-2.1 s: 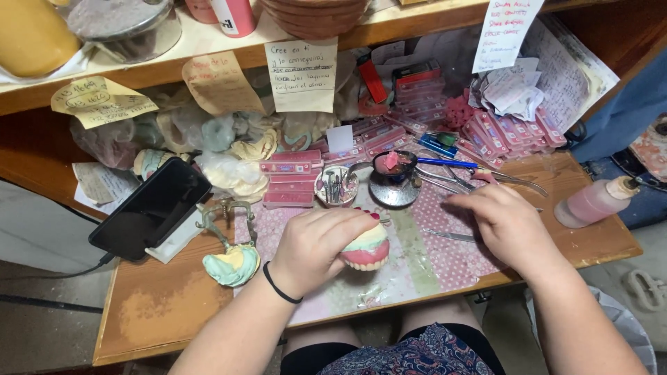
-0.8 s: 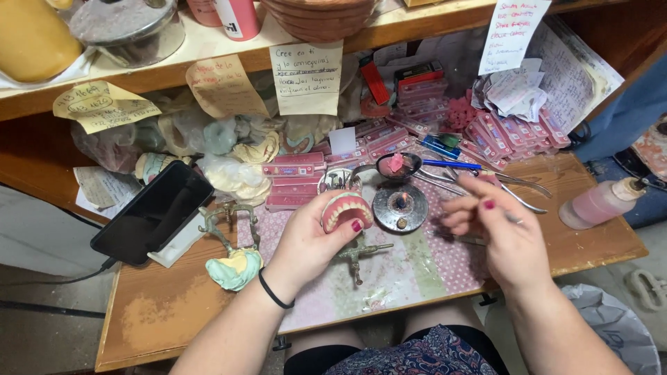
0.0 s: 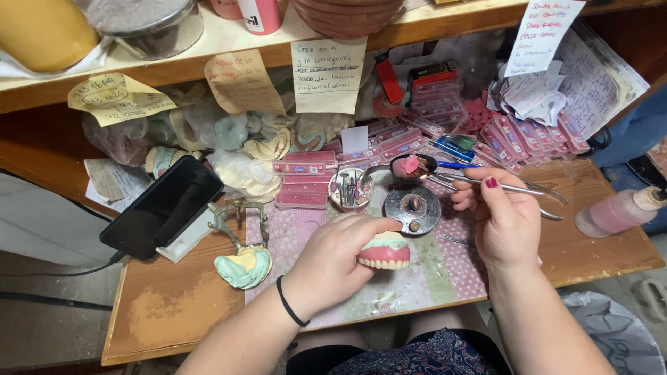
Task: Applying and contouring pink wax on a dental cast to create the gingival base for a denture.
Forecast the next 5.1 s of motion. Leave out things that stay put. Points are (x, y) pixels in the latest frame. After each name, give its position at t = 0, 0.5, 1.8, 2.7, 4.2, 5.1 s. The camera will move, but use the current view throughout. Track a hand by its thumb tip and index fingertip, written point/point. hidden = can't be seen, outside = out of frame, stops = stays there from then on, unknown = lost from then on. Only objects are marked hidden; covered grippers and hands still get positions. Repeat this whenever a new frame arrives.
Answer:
pink wax denture on plaster cast with metal articulator arm: (384, 251) (391, 267) (386, 269) (385, 269) (378, 257) (383, 249)
metal wax carving tool: (490, 184) (484, 184) (475, 272) (464, 261) (487, 181) (465, 258)
left hand: (372, 259)/(398, 225) (360, 264)/(403, 241) (380, 248)/(399, 240) (383, 250)/(400, 240) (362, 244)/(385, 228) (358, 242)/(385, 222)
right hand: (490, 179)/(472, 173) (477, 176)/(465, 171) (481, 279)/(470, 274) (473, 263)/(461, 261) (484, 177)/(471, 172) (475, 264)/(459, 252)

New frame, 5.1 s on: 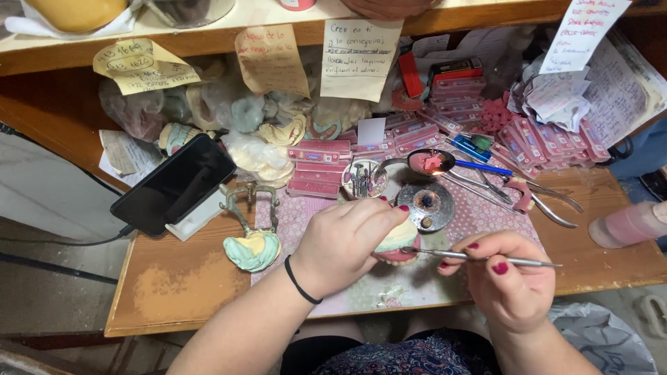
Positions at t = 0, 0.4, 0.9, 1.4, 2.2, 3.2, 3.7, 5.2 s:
pink wax denture on plaster cast with metal articulator arm: (397, 243) (398, 242) (396, 243) (396, 242) (393, 245) (391, 254) (389, 240) (419, 251)
metal wax carving tool: (480, 257) (486, 268) (492, 279) (496, 270) (486, 297) (489, 265) (501, 195) (483, 248)
left hand: (371, 235)/(402, 216) (369, 236)/(400, 216) (379, 234)/(401, 215) (373, 232)/(399, 214) (362, 240)/(398, 218) (373, 236)/(396, 222) (377, 225)/(394, 214) (388, 251)/(398, 223)
right hand: (491, 264)/(474, 252) (491, 278)/(476, 262) (492, 285)/(477, 273) (510, 277)/(490, 263) (491, 308)/(467, 288) (506, 275)/(487, 260) (499, 189)/(493, 184) (443, 278)/(479, 267)

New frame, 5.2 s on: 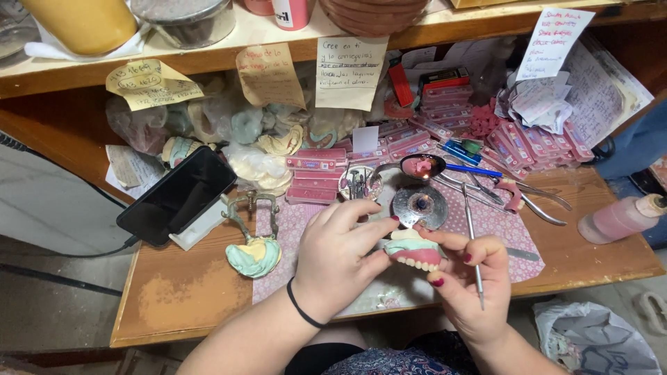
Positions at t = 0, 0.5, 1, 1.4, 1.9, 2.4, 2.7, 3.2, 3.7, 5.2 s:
pink wax denture on plaster cast with metal articulator arm: (413, 250) (396, 242) (394, 236) (396, 237) stops
metal wax carving tool: (473, 245) (505, 199) (490, 186) (484, 188) (479, 216) (466, 254) (474, 256) (491, 193) (495, 189) (477, 241)
left hand: (384, 250)/(392, 223) (367, 234)/(380, 220) (370, 235)/(376, 217) (372, 234)/(377, 221) (376, 216)/(378, 222) (377, 220)/(380, 222) (376, 231)/(380, 220) (376, 228)/(381, 214) (387, 230)/(387, 218) (385, 231)/(385, 213)
right hand: (437, 275)/(470, 263) (501, 191)/(490, 164) (483, 180)/(469, 174) (475, 187)/(470, 179) (484, 216)/(474, 216) (462, 258)/(456, 252) (472, 262)/(467, 257) (493, 193)/(487, 187) (490, 186)/(484, 180) (485, 243)/(476, 237)

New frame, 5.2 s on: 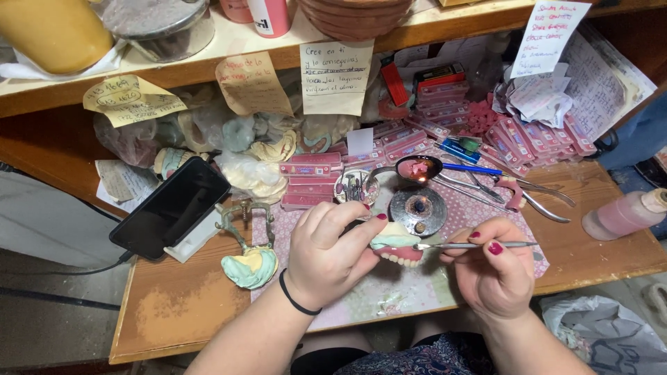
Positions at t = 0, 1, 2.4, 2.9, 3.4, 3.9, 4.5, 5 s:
pink wax denture on plaster cast with metal articulator arm: (397, 246) (411, 268) (390, 255) (378, 240) (383, 241) (384, 247) (389, 243) (390, 244)
metal wax carving tool: (477, 245) (450, 257) (500, 206) (486, 185) (488, 211) (465, 242) (477, 247) (483, 249)
left hand: (380, 238)/(380, 220) (390, 246)/(396, 246) (375, 244)/(371, 235) (358, 227)/(359, 215) (365, 232)/(364, 217) (366, 231)/(366, 215) (368, 226)/(367, 216) (368, 223)/(365, 214)
right hand: (486, 247)/(476, 241) (405, 288)/(444, 280) (497, 210)/(485, 171) (483, 181)/(477, 177) (497, 209)/(489, 208) (474, 243)/(465, 237) (487, 251)/(478, 243) (493, 254)/(479, 243)

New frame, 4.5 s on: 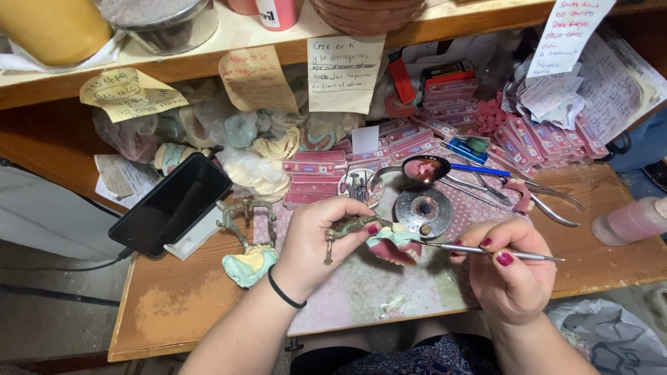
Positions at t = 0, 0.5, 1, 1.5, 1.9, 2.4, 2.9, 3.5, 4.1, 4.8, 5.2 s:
pink wax denture on plaster cast with metal articulator arm: (395, 246) (397, 247) (394, 244) (388, 236) (386, 239) (387, 251) (386, 254) (386, 255) (387, 252) (392, 252) (404, 234)
metal wax carving tool: (487, 252) (494, 254) (485, 252) (505, 200) (495, 186) (482, 230) (458, 254) (460, 261) (463, 251) (479, 214) (486, 215)
left hand: (374, 228)/(373, 218) (374, 225)/(371, 216) (371, 220)/(369, 214) (360, 207)/(359, 209) (357, 230)/(368, 214) (354, 228)/(365, 228) (357, 230)/(362, 232) (354, 231)/(358, 232) (351, 236)/(371, 228) (358, 224)/(361, 228) (355, 237)/(371, 215)
right hand: (497, 257)/(488, 248) (504, 260)/(489, 248) (499, 254)/(482, 248) (513, 198)/(502, 194) (492, 179)/(482, 177) (483, 229)/(469, 224) (455, 258)/(443, 249) (452, 264)/(441, 253) (469, 257)/(456, 246) (482, 209)/(469, 207) (483, 205)/(470, 206)

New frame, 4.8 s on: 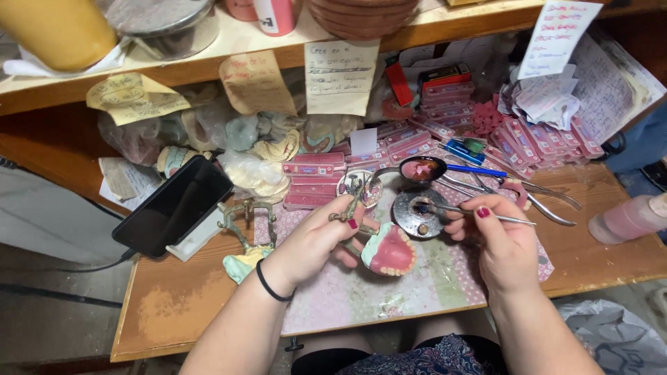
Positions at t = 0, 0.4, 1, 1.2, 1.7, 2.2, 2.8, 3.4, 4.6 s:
pink wax denture on plaster cast with metal articulator arm: (390, 251) (402, 233) (413, 215) (396, 206) (371, 245) (379, 254) (380, 257) (378, 257) (378, 263)
metal wax carving tool: (476, 214) (483, 214) (487, 214) (485, 214) (482, 216) (482, 240) (465, 258) (469, 258) (465, 252)
left hand: (356, 224)/(359, 228) (353, 236)/(369, 215) (356, 252)/(364, 214) (364, 239)/(341, 205) (338, 193)/(358, 198) (363, 207)/(373, 207) (363, 205)/(376, 211) stops
right hand: (479, 208)/(466, 206) (480, 205)/(467, 206) (482, 204)/(467, 205) (482, 204)/(467, 205) (484, 206)/(469, 207) (488, 243)/(473, 234) (473, 264)/(457, 257) (477, 264)/(460, 257) (476, 262)/(457, 250)

